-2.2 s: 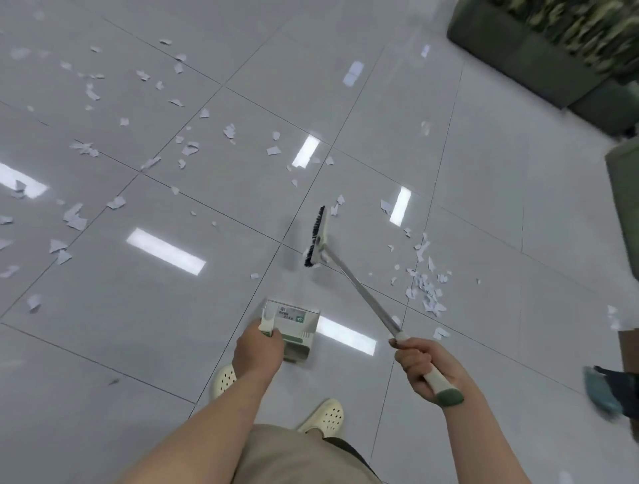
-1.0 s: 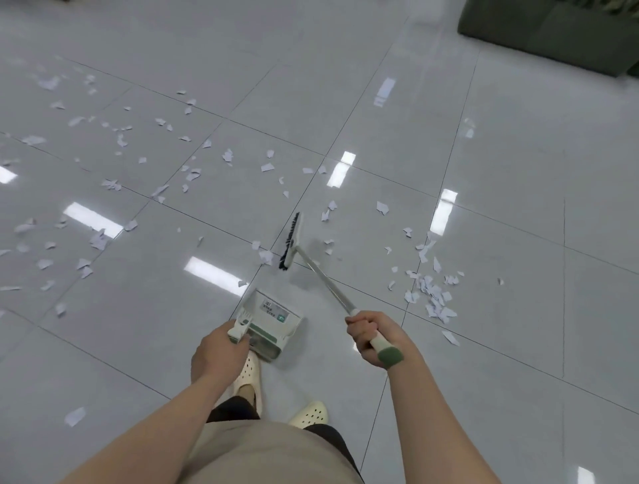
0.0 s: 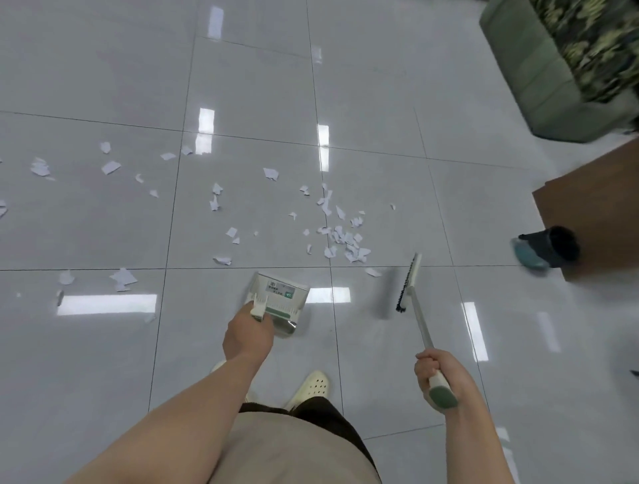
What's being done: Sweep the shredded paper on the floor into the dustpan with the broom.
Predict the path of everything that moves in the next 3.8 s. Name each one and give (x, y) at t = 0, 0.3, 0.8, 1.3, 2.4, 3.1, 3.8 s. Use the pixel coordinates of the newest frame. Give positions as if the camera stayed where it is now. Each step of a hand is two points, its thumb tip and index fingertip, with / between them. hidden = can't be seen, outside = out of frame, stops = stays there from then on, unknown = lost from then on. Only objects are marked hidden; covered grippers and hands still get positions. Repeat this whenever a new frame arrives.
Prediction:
white and green broom: (420, 324) (418, 298) (373, 244) (427, 207) (281, 167) (456, 142) (391, 130)
white and green long-handled dustpan: (278, 302) (286, 290) (312, 275) (332, 255) (259, 222) (302, 175) (353, 160)
white shredded paper scraps: (300, 220) (300, 220) (332, 208) (312, 201) (201, 189) (192, 195) (192, 195)
left hand: (264, 315)/(266, 311) (266, 299)/(267, 300) (292, 293)/(293, 296) (320, 265)/(320, 263) (257, 228)/(253, 225) (309, 187)/(300, 188) (342, 174)/(344, 174)
right hand: (416, 360)/(434, 360) (416, 327)/(429, 324) (388, 277)/(392, 269) (442, 242)/(455, 234) (327, 184)/(331, 179) (467, 164)/(473, 161) (416, 154)/(418, 147)

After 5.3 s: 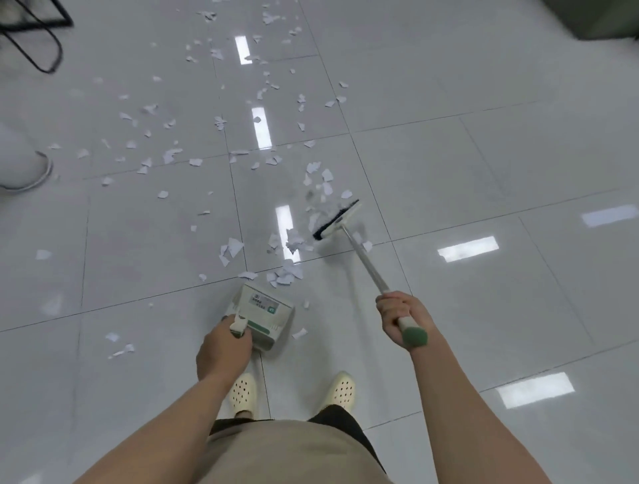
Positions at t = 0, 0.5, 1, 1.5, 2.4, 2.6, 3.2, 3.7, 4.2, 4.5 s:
white and green broom: (365, 261) (409, 305) (339, 245) (283, 138) (248, 204) (272, 197) (281, 149) (298, 301) (314, 262) (311, 196)
white and green long-handled dustpan: (263, 315) (306, 301) (271, 254) (212, 223) (199, 253) (233, 263) (261, 265) (255, 376) (292, 418) (317, 324)
left hand: (245, 327)/(248, 325) (280, 307)/(281, 306) (240, 260)/(243, 264) (192, 238)/(196, 239) (218, 266)/(222, 279) (243, 284)/(252, 294) (263, 308)/(274, 314) (266, 415)/(276, 420) (315, 412)/(311, 422) (328, 361)/(335, 360)
right hand: (379, 300)/(394, 304) (381, 303)/(402, 307) (315, 264)/(326, 260) (291, 164)/(295, 171) (284, 213)/(288, 202) (306, 193)/(307, 188) (315, 178)/(312, 174) (328, 291)/(334, 282) (345, 263)/(346, 255) (328, 224)/(328, 221)

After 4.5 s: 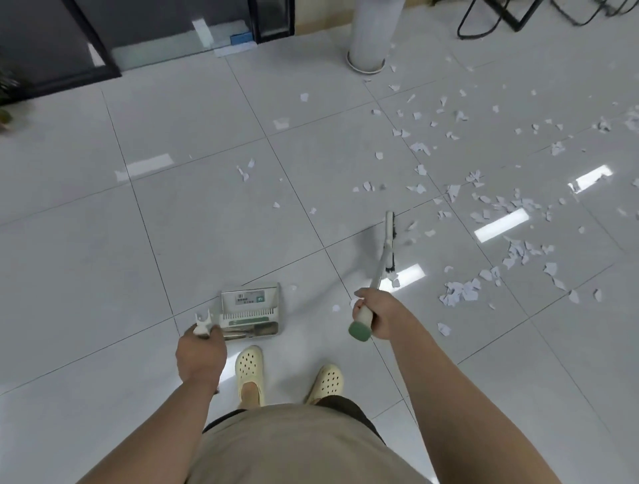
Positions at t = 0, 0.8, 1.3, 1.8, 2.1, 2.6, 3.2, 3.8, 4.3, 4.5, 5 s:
white and green broom: (379, 271) (440, 292) (477, 304) (383, 299) (323, 284) (310, 238) (119, 172) (330, 106) (280, 66) (210, 42) (170, 32)
white and green long-handled dustpan: (250, 311) (280, 319) (335, 302) (340, 298) (272, 300) (198, 282) (141, 233) (204, 131) (226, 90) (200, 81) (142, 71)
left hand: (214, 330)/(216, 336) (254, 326)/(256, 332) (290, 312)/(289, 320) (291, 309)/(294, 319) (245, 310)/(244, 322) (150, 299)/(155, 310) (111, 258)/(115, 263) (162, 140)/(165, 146) (176, 103)/(178, 112) (155, 89)/(156, 96) (119, 74)/(121, 76)

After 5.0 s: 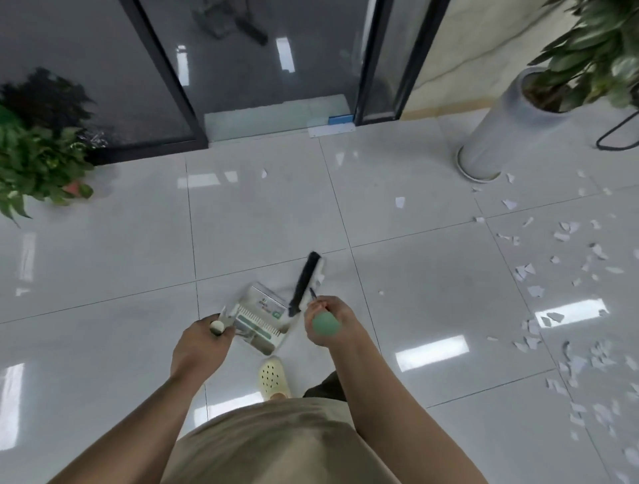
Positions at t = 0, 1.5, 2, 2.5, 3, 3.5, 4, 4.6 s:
white and green broom: (313, 293) (236, 98) (332, 83) (484, 113) (455, 57) (415, 91) (451, 71) (585, 152)
white and green long-handled dustpan: (260, 317) (228, 127) (255, 103) (395, 79) (410, 60) (338, 52) (402, 71) (478, 104)
left hand: (230, 327)/(232, 331) (206, 144)/(207, 149) (230, 120)/(232, 117) (355, 79)/(354, 82) (375, 52)/(369, 55) (339, 50)/(330, 59) (379, 58)/(371, 67) (461, 82)/(447, 88)
right hand: (300, 312)/(317, 307) (235, 123)/(241, 113) (326, 95)/(336, 95) (448, 118)/(446, 121) (432, 71)/(442, 65) (393, 104)/(396, 98) (428, 93)/(440, 86) (545, 161)/(552, 157)

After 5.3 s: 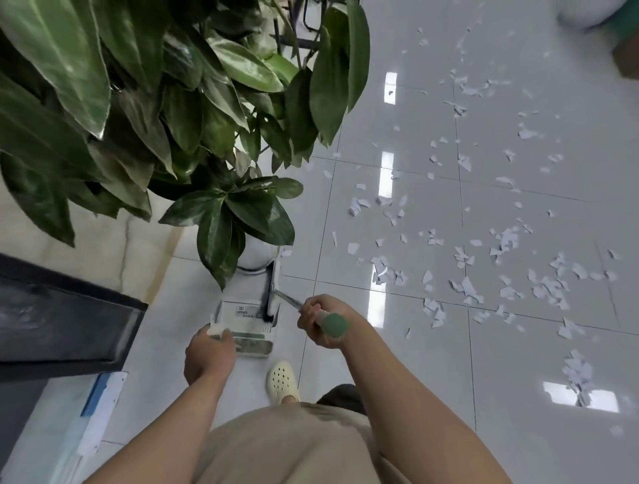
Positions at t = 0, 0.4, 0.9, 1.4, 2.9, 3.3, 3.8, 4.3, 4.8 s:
white and green broom: (293, 301) (347, 247) (433, 227) (480, 212) (495, 188) (591, 227) outside (565, 185) outside
white and green long-handled dustpan: (246, 326) (278, 291) (362, 244) (395, 239) (431, 163) (478, 188) (550, 220) (533, 157) (535, 145)
left hand: (226, 329)/(221, 332) (247, 302)/(246, 305) (333, 255)/(329, 260) (370, 241)/(374, 248) (410, 167)/(409, 173) (460, 187)/(457, 194) (512, 205)/(512, 211) (506, 159)/(510, 163) (532, 167)/(532, 168)
right hand: (301, 314)/(311, 309) (338, 276)/(346, 270) (418, 257)/(424, 248) (476, 237)/(483, 230) (473, 197)/(484, 211) (554, 243)/(573, 250) (604, 287)/(621, 284) (550, 205)/(563, 205) (605, 231)/(620, 231)

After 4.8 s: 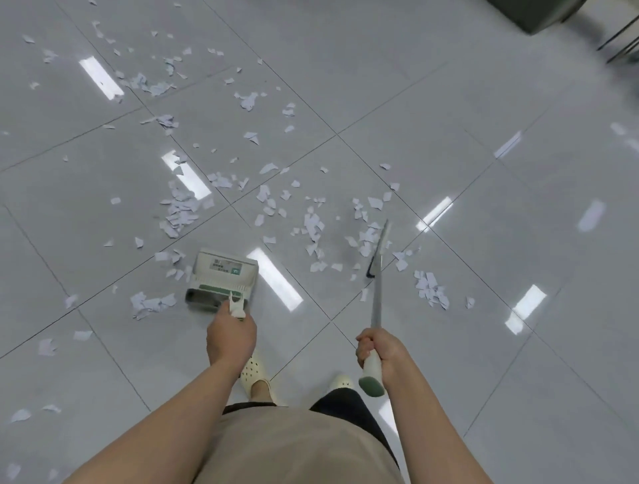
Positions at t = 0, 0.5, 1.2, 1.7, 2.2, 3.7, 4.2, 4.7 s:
white and green broom: (377, 297) (418, 311) (475, 241) (556, 317) (455, 232) (540, 198) (534, 171) (491, 154)
white and green long-handled dustpan: (223, 280) (328, 283) (420, 291) (455, 281) (424, 241) (485, 213) (463, 178) (431, 164)
left hand: (243, 314)/(244, 310) (307, 315)/(311, 320) (398, 269)/(400, 288) (436, 266)/(435, 276) (409, 229)/(406, 240) (482, 215)/(480, 227) (456, 181)/(461, 189) (420, 161)/(425, 170)
right hand: (356, 345)/(366, 340) (391, 342)/(395, 334) (462, 283)/(475, 278) (527, 334)/(536, 332) (459, 269)/(475, 263) (552, 232)/(563, 231) (531, 196)/(545, 188) (491, 177)/(494, 168)

